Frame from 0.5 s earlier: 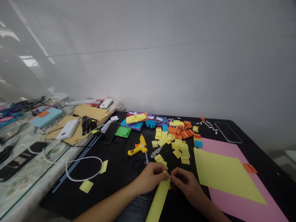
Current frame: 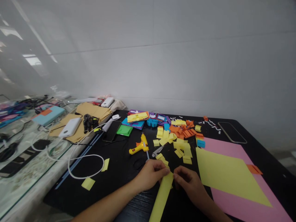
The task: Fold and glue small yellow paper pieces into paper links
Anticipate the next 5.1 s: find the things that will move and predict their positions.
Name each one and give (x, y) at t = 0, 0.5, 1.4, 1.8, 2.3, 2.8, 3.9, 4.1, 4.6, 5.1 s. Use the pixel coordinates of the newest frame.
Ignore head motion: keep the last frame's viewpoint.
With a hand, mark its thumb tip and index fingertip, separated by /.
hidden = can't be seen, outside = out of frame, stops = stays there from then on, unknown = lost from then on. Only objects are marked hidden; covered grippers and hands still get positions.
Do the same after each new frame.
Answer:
long folded yellow paper strip: (161, 200) (161, 201) (172, 159) (170, 155) (169, 162) (172, 203) (180, 221) (180, 221) (180, 221) outside
left hand: (173, 170)/(166, 176) (172, 170)/(168, 177) (166, 162)/(160, 166) (161, 155)/(157, 158) (160, 153)/(155, 154) (171, 169)/(163, 173) (177, 180)/(169, 185) (177, 181)/(169, 186) (176, 182)/(168, 185) (171, 177)/(172, 174)
right hand: (172, 173)/(174, 179) (174, 170)/(175, 176) (191, 155)/(191, 159) (196, 154)/(191, 157) (178, 164)/(180, 160) (173, 175)/(169, 167) (171, 174)/(169, 171) (171, 175)/(170, 172) (171, 176)/(170, 173) (171, 176)/(170, 170)

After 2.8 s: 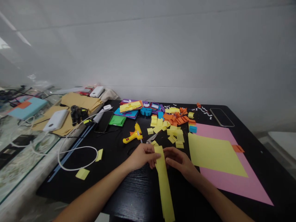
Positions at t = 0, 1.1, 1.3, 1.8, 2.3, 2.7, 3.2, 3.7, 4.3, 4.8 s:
long folded yellow paper strip: (164, 184) (172, 197) (172, 197) (172, 198) (175, 198) (176, 198) (177, 198) (177, 197) stops
left hand: (164, 155)/(157, 159) (169, 163)/(162, 168) (169, 164)/(162, 169) (169, 165)/(161, 168) (164, 161)/(165, 159) (164, 162)/(165, 159) (165, 162)/(165, 160) (165, 162)/(165, 160) (164, 162)/(164, 160) (163, 159)/(158, 165)

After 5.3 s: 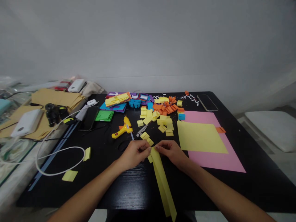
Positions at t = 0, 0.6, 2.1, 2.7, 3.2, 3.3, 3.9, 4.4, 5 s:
long folded yellow paper strip: (162, 183) (166, 182) (142, 162) (142, 163) (143, 169) (144, 171) (141, 174) (148, 164) (155, 152)
right hand: (154, 148)/(154, 152) (151, 152)/(158, 160) (154, 146)/(156, 147) (156, 142)/(159, 139) (154, 147)/(157, 143) (153, 149)/(156, 145) (154, 150)/(154, 145) (159, 138)/(161, 141) (162, 135)/(163, 136)

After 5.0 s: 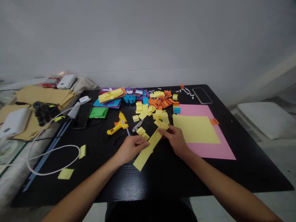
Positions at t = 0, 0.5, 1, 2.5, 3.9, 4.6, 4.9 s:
long folded yellow paper strip: (151, 146) (153, 145) (153, 144) (145, 143) (141, 136) (149, 152) (130, 135)
left hand: (150, 143)/(147, 148) (151, 143)/(149, 148) (152, 145)/(148, 149) (137, 133)/(135, 134) (115, 116)/(115, 117) (144, 136)/(142, 137) (121, 119)/(120, 122)
right hand: (157, 129)/(158, 130) (151, 140)/(154, 134) (163, 123)/(168, 120) (152, 143)/(153, 145) (151, 141)/(153, 143) (149, 146)/(152, 148) (151, 148)/(153, 149)

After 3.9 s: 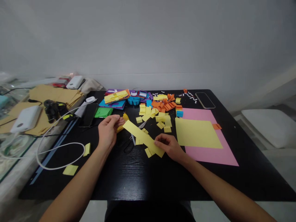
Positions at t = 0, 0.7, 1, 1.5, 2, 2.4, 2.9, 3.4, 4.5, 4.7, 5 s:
long folded yellow paper strip: (144, 138) (151, 153) (133, 135) (149, 170) (151, 157) (152, 156) (148, 150) (153, 148) (150, 144) (149, 144) (147, 142)
left hand: (120, 116)/(120, 118) (147, 137)/(144, 138) (126, 120)/(124, 122) (155, 149)/(154, 152) (153, 140)/(152, 147) (155, 148)/(156, 148) (152, 149)/(150, 143) (151, 142)/(151, 139) (148, 137)/(148, 138) (150, 138)/(146, 142) (147, 135)/(144, 138)
right hand: (153, 142)/(155, 144) (151, 147)/(154, 149) (153, 149)/(156, 151) (152, 143)/(154, 144) (158, 134)/(159, 136) (159, 132)/(160, 135) (147, 157)/(151, 141) (153, 144)/(153, 142) (151, 143)/(152, 141) stops

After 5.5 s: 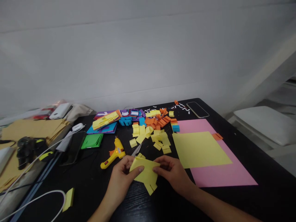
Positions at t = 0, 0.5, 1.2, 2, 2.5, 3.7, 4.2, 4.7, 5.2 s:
long folded yellow paper strip: (145, 171) (144, 172) (146, 183) (151, 185) (152, 187) (152, 185) (153, 188) (154, 184) (155, 185)
left hand: (144, 166)/(139, 165) (145, 167)/(140, 166) (148, 173)/(146, 167) (147, 169)/(147, 165) (148, 170)/(147, 170) (148, 173)/(149, 169) (150, 174)/(149, 172) (148, 172)/(149, 167) (148, 173)/(149, 168)

